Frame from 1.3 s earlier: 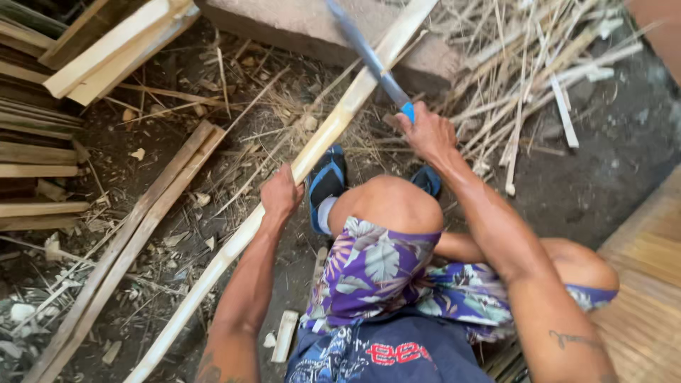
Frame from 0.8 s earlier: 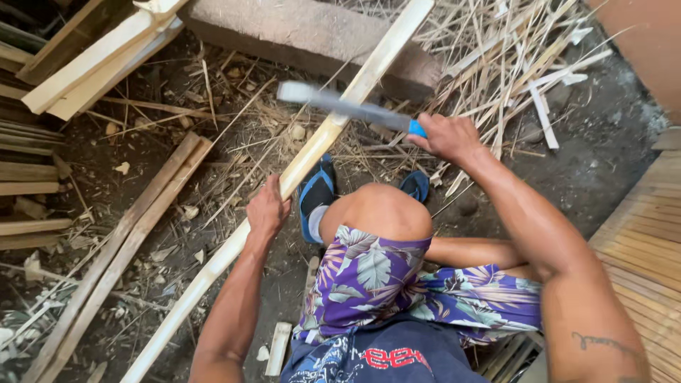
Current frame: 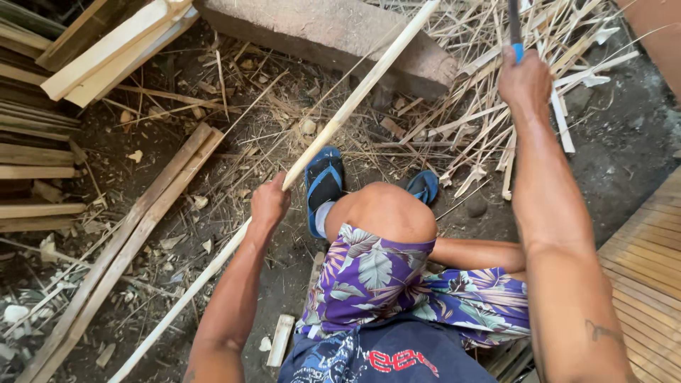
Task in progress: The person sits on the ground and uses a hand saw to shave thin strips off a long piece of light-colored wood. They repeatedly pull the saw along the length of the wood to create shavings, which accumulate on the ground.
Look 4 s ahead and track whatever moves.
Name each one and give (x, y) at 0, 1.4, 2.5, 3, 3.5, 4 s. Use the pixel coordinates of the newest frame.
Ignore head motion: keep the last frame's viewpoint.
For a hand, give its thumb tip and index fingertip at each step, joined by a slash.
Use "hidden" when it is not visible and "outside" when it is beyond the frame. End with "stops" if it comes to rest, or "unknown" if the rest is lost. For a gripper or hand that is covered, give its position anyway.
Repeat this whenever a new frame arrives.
machete with blue handle: (515, 27) (459, 45) (300, 104) (373, 76) (457, 66) (431, 74)
long yellowish bamboo slat: (282, 187) (247, 224) (95, 273) (100, 202) stops
wiry bamboo sliver: (314, 106) (314, 106) (314, 106) (314, 106) (409, 77) (335, 52)
left hand: (288, 192)/(284, 178) (323, 173)/(307, 141) (166, 216)/(155, 206) (236, 163)/(224, 148) (384, 104)/(390, 98) (368, 106)/(361, 109)
right hand: (494, 58)/(502, 75) (463, 99)/(481, 95) (352, 153)/(358, 139) (386, 145)/(399, 142) (439, 127)/(439, 121) (421, 128)/(421, 136)

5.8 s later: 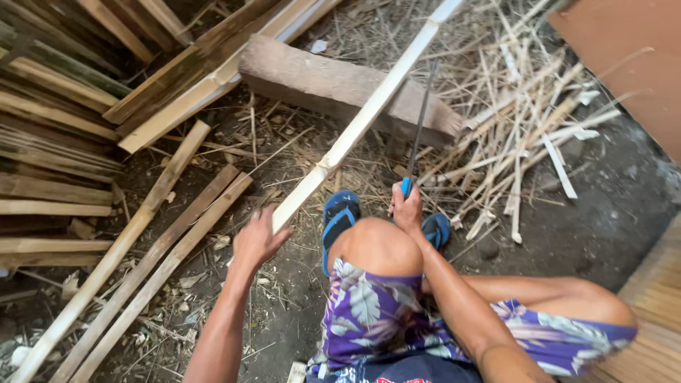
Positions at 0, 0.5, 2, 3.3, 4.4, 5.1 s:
machete with blue handle: (419, 133) (422, 149) (367, 134) (381, 131) (370, 124) (325, 175)
long pale bamboo slat: (367, 115) (381, 136) (383, 139) (372, 159) (369, 156) (328, 204)
left hand: (289, 232)/(270, 203) (327, 219)/(309, 190) (326, 214)/(312, 204) (303, 243)/(291, 233) (361, 170)/(343, 156) (317, 213)/(306, 206)
right hand: (395, 185)/(397, 187) (403, 206)/(412, 200) (396, 178)/(413, 178) (403, 166)/(422, 166) (397, 163)/(413, 163) (380, 184)/(397, 172)

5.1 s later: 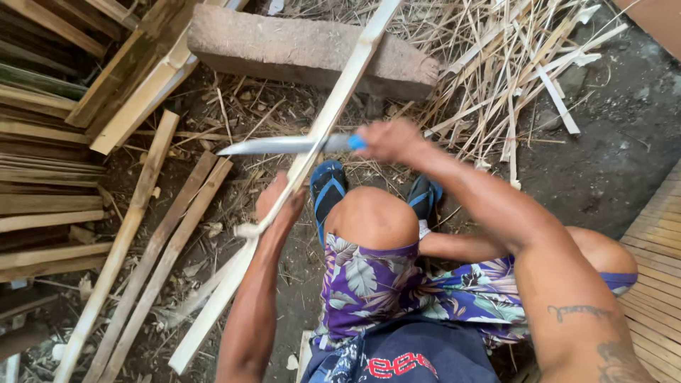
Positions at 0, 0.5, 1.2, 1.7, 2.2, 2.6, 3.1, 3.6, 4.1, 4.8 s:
machete with blue handle: (298, 145) (347, 71) (334, 66) (365, 56) (393, 49) (382, 78) (369, 61) (383, 59) (380, 62) (355, 68)
long pale bamboo slat: (298, 176) (290, 192) (275, 198) (268, 194) (289, 191) (266, 200) (266, 205) (260, 210) (290, 165) (282, 190)
long thin bamboo strip with knots: (266, 218) (289, 242) (250, 208) (242, 198) (272, 200) (253, 203) (252, 213) (249, 201) (309, 138) (312, 136)
left hand: (296, 185)/(283, 179) (283, 216)/(270, 206) (278, 224)/(262, 209) (280, 203)/(255, 188) (296, 192)/(283, 181) (249, 225)/(251, 231) (251, 247)/(240, 240) (270, 247)/(253, 222) (318, 148)/(296, 125) (266, 231)/(256, 225)
right hand: (357, 146)/(374, 131) (380, 107)/(402, 103) (371, 123)/(394, 118) (391, 97)/(409, 99) (404, 88)/(425, 89) (395, 111)/(415, 102) (397, 118)/(418, 107) (412, 101)/(432, 99) (409, 101)/(423, 101) (383, 118)/(401, 117)

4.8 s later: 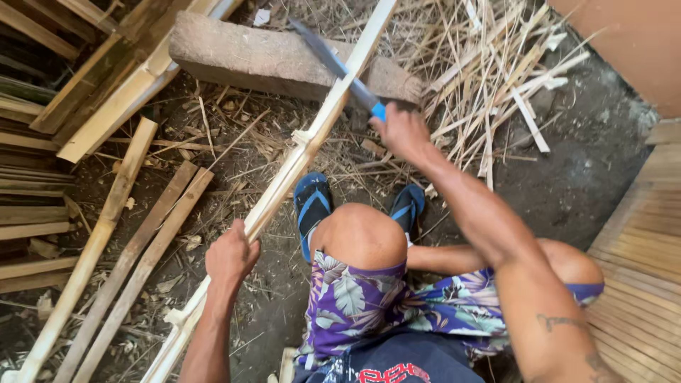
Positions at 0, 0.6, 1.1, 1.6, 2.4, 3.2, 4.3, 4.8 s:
machete with blue handle: (343, 72) (285, 171) (390, 57) (403, 66) (275, 179) (360, 109) (461, 112) (396, 107)
long pale bamboo slat: (271, 197) (272, 208) (268, 216) (276, 201) (282, 213) (269, 223) (256, 200) (256, 200)
long thin bamboo strip with knots: (300, 141) (295, 168) (269, 202) (287, 191) (297, 183) (279, 179) (343, 149) (339, 146)
left hand: (256, 239)/(245, 234) (239, 269)/(229, 260) (222, 284)/(213, 270) (301, 199)/(275, 176) (271, 243)/(257, 239) (244, 268)/(228, 265) (345, 157)/(335, 170) (350, 150)/(338, 149)
right hand: (372, 123)/(390, 121) (365, 156)/(374, 142) (399, 116)/(416, 110) (416, 97)/(429, 110) (356, 156)/(371, 143) (397, 136)/(412, 131) (437, 172)/(428, 168) (396, 151)/(395, 158)

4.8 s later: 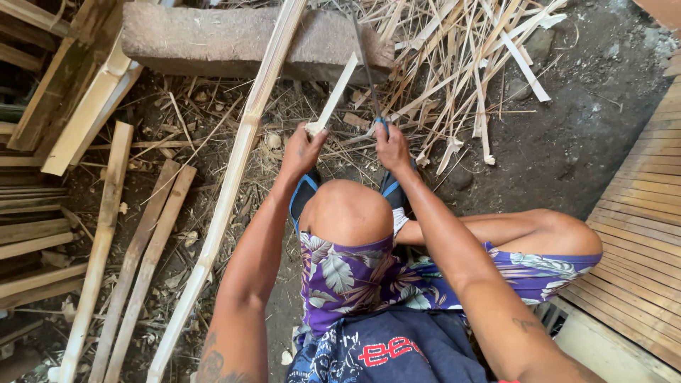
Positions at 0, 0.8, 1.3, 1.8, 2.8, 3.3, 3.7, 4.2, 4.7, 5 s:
machete with blue handle: (369, 80) (512, 4) (451, 60) (376, 71) (370, 72) (364, 52) (378, 18) (378, 72) (382, 68) (385, 68)
long pale bamboo slat: (232, 181) (232, 181) (232, 181) (232, 181) (232, 181) (232, 181) (236, 191) (232, 200) (246, 186) (245, 183)
long thin bamboo strip with knots: (316, 129) (377, 119) (340, 123) (321, 104) outside (623, 77) hidden hidden hidden hidden
left hand: (327, 132)/(316, 132) (281, 211)/(277, 206) (307, 167)/(308, 157) (318, 112)/(320, 107) (306, 44)/(311, 23) (568, 78)/outside (252, 188)/(228, 169) (228, 224)/(219, 218) (254, 207)/(222, 185) (251, 199)/(232, 187)
right hand: (376, 126)/(377, 133) (478, 15)/(476, 13) (417, 106)/(415, 105) (386, 121)/(385, 125) (379, 129)/(376, 145) (376, 136)/(374, 146) (379, 49)/(376, 53) (369, 121)/(374, 111) (366, 133)/(373, 119) (364, 136)/(373, 123)

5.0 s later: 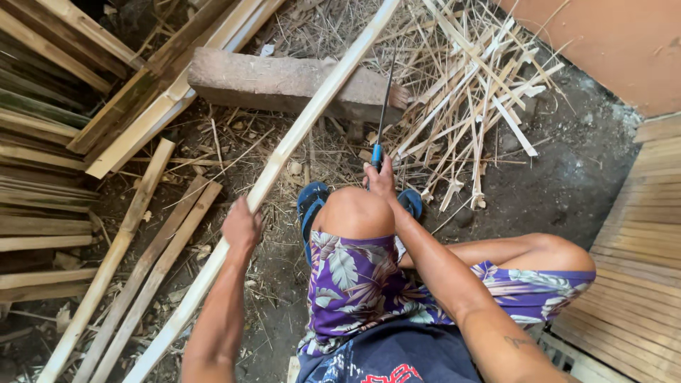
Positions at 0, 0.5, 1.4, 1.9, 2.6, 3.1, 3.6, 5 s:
machete with blue handle: (385, 112) (380, 113) (365, 95) (269, 161) (276, 154) (306, 102) (329, 80) (306, 112)
long pale bamboo slat: (261, 189) (277, 158) (310, 111) (314, 110) (319, 111) (313, 119) (312, 121) (265, 182)
left hand: (260, 211)/(245, 197) (264, 192)/(242, 168) (292, 183)/(274, 170) (288, 198)/(268, 192) (287, 204)/(269, 198) (283, 208)/(266, 202) (273, 222)/(255, 216) (289, 189)/(272, 181)
right hand: (366, 164)/(373, 156) (366, 164)/(369, 161) (365, 152)/(373, 141) (323, 187)/(333, 172) (338, 162)/(352, 154) (345, 141)/(361, 134) (357, 120)/(373, 120) (325, 132)/(340, 133)

